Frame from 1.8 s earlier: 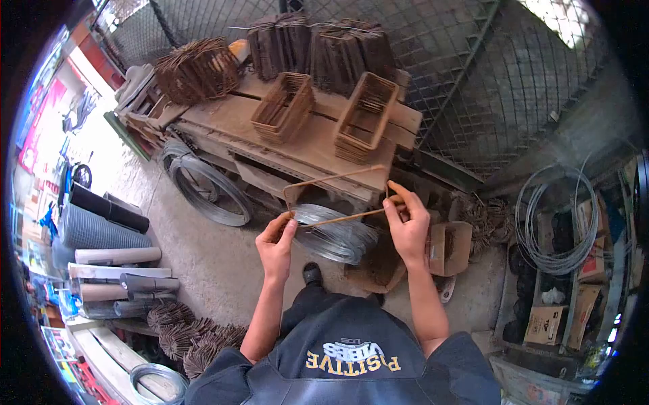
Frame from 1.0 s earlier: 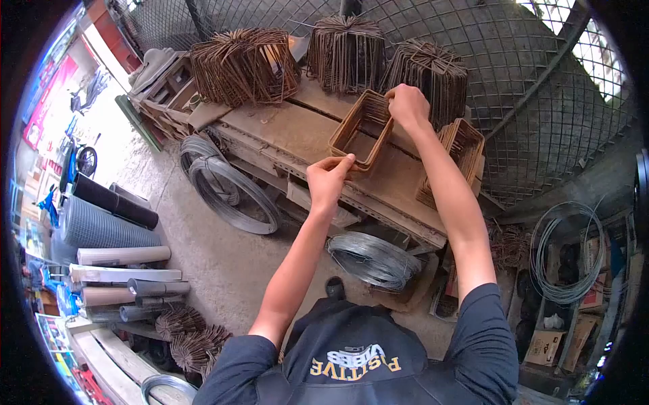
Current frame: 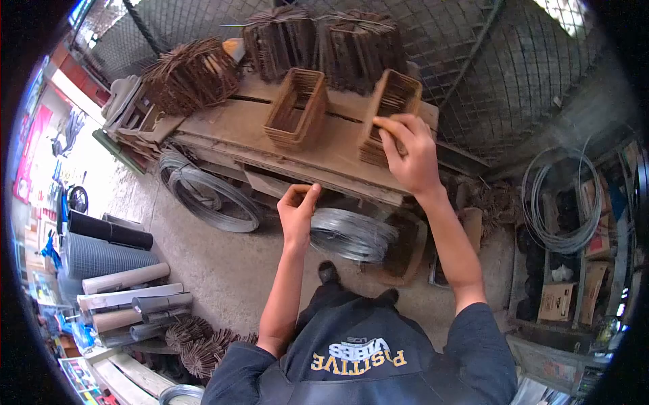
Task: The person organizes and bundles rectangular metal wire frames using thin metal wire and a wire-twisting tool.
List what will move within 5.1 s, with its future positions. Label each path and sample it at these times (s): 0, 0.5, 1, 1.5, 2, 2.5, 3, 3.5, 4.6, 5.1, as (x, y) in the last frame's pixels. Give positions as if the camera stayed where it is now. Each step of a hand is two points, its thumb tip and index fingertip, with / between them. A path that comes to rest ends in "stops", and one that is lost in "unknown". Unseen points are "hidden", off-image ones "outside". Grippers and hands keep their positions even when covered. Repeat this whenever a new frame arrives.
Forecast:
rusty rectangular wire frame: hidden hidden hidden hidden (392, 250) (404, 253) (435, 253) (410, 218) (265, 154) (280, 104)
left hand: (316, 186)/(315, 192) (421, 254)/(419, 253) (422, 261)/(422, 260) (376, 262)/(373, 261) (381, 257)/(377, 253) (384, 268)/(385, 266) (410, 279)/(405, 274) (380, 261)/(376, 250) (263, 193)/(265, 183) (258, 149)/(261, 144)
right hand: (385, 134)/(380, 121) (482, 259)/(481, 253) (443, 279)/(443, 274) (394, 268)/(395, 264) (394, 260)/(395, 259) (403, 272)/(403, 270) (434, 279)/(433, 275) (415, 250)/(415, 240) (278, 177)/(277, 170) (308, 119)/(313, 115)

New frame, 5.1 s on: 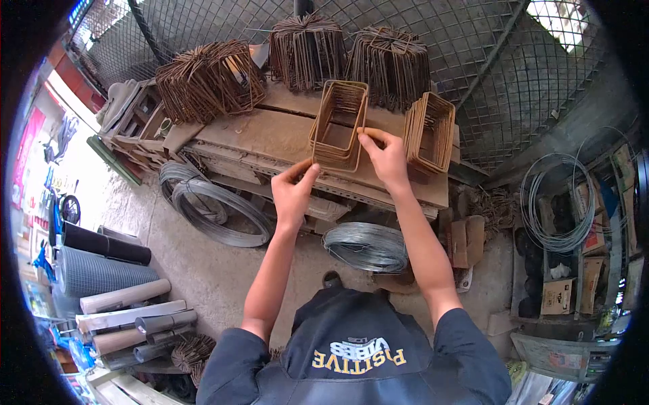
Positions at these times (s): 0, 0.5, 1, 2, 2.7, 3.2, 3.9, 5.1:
rusty rectangular wire frame: hidden hidden hidden hidden hidden hidden (420, 252) (437, 289)
left hand: (316, 165)/(314, 160) (310, 140)/(306, 137) (312, 139)/(307, 135) (419, 257)/(417, 249) (414, 271)/(413, 271) (402, 262)/(398, 262) (419, 259)/(418, 260) (418, 301)/(419, 289)
right hand: (362, 136)/(363, 132) (355, 120)/(363, 110) (353, 131)/(363, 117) (476, 275)/(474, 269) (429, 282)/(428, 279) (413, 263)/(415, 261) (417, 267)/(419, 264) (454, 283)/(450, 277)

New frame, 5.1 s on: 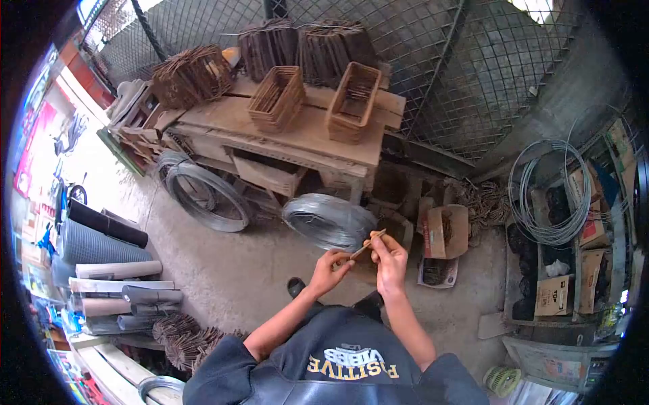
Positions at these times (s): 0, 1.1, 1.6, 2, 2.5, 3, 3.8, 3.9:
rusty rectangular wire frame: (363, 249) (262, 173) (267, 118) (264, 104) (268, 95) (273, 91) stops
left hand: (350, 265)/(351, 252) (232, 170)/(233, 163) (243, 109)/(245, 109) (246, 93)/(248, 93) (253, 84)/(254, 84) (259, 80)/(260, 81) (271, 28)/(271, 26) (271, 26)/(272, 25)
right hand: (375, 238)/(372, 233) (289, 143)/(281, 145) (274, 146)/(278, 132) (264, 125)/(273, 113) (262, 109)/(274, 102) (269, 108)/(283, 98) (269, 98)/(280, 89) (269, 99)/(280, 90)

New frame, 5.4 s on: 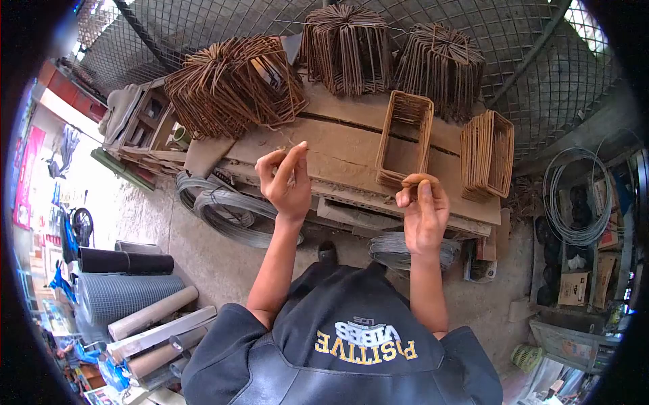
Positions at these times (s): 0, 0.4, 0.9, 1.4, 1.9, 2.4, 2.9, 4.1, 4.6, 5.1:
rusty rectangular wire frame: (406, 135) (406, 135) (406, 135) (406, 135) (406, 135) (413, 132) (397, 111) (314, 118) (320, 119) (312, 115)
thin metal tie wire: (343, 174) (343, 171) (351, 161) (360, 147) (340, 125) (331, 119) (332, 112) hidden hidden hidden
left hand: (303, 154)/(300, 144) (298, 159)/(292, 152) (298, 164)/(291, 161) (282, 150)/(279, 148) (283, 140)/(281, 137) (274, 129)/(273, 126) (284, 121)/(283, 119) (305, 94)/(313, 78) (319, 86)/(321, 75) (309, 84)/(310, 80)
right hand: (428, 184)/(414, 178) (421, 183)/(405, 179) (431, 173)/(414, 165) (426, 180)/(427, 180) (420, 170)/(426, 177) (436, 160)/(439, 163) (429, 112)/(432, 115) (339, 88)/(340, 83) (414, 129)/(413, 125) (310, 133)/(313, 123)

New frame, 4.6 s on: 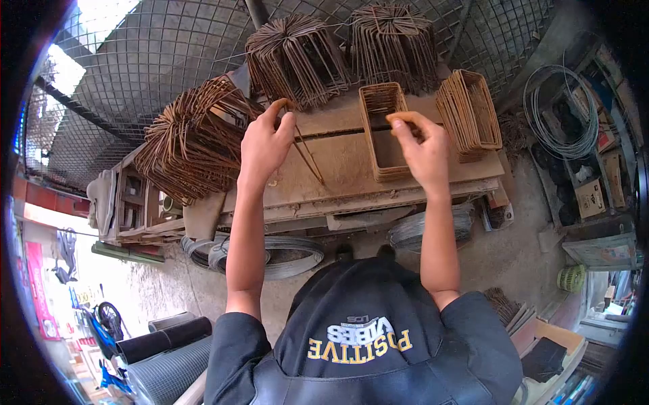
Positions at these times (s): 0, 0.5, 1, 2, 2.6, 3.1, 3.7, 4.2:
rusty rectangular wire frame: (388, 128) (388, 128) (388, 128) (388, 128) (390, 129) (397, 114) (347, 99) (325, 136)
rusty rectangular wire frame: (299, 143) (290, 142) (287, 143) (291, 152) stops
left hand: (287, 114)/(284, 101) (276, 115)/(275, 109) (288, 104)/(286, 110) (280, 116)/(288, 108) (285, 120)/(292, 115) (279, 121)/(288, 115) (293, 119)/(301, 117) (295, 115)/(295, 108)
right hand: (395, 121)/(393, 116) (297, 163)/(296, 152) (288, 174)/(285, 165) (362, 149)/(361, 140) (413, 146)/(422, 138) (429, 112)/(432, 112) (348, 66)/(356, 54) (318, 107)/(313, 87)

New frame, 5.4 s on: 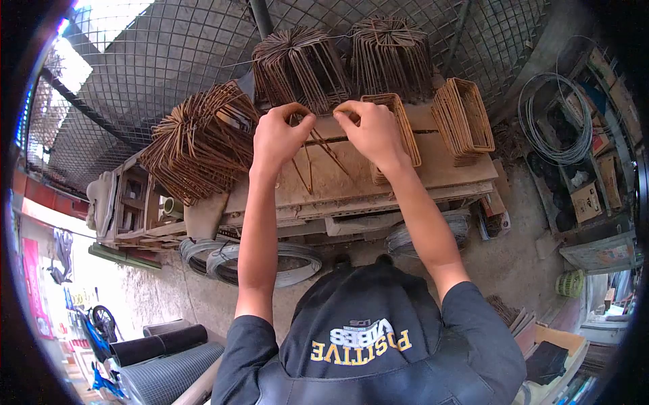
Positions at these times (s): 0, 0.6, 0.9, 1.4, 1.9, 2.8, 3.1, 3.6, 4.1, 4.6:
rusty rectangular wire frame: (392, 133) (392, 133) (392, 133) (392, 133) (392, 133) (388, 135) (391, 131) (418, 109) (349, 133) (321, 139)
rusty rectangular wire frame: (324, 144) (307, 143) (302, 144) (298, 149) (298, 146) (300, 152) stops
left hand: (311, 115)/(304, 112) (304, 116)/(301, 113) (301, 112)/(299, 112) (299, 107)/(293, 114) (300, 115)/(296, 116) (302, 112)/(295, 118) (303, 120)/(296, 123) (303, 127)/(296, 126) (317, 126)/(312, 101) (307, 124)/(305, 110)
right hand: (339, 115)/(340, 96) (308, 156)/(302, 146) (301, 158)/(297, 144) (297, 164)/(294, 151) (294, 170)/(294, 157) (417, 154)/(425, 152) (421, 147)/(425, 150) (453, 120)/(451, 121) (336, 107)/(346, 104) (318, 111)/(322, 112)

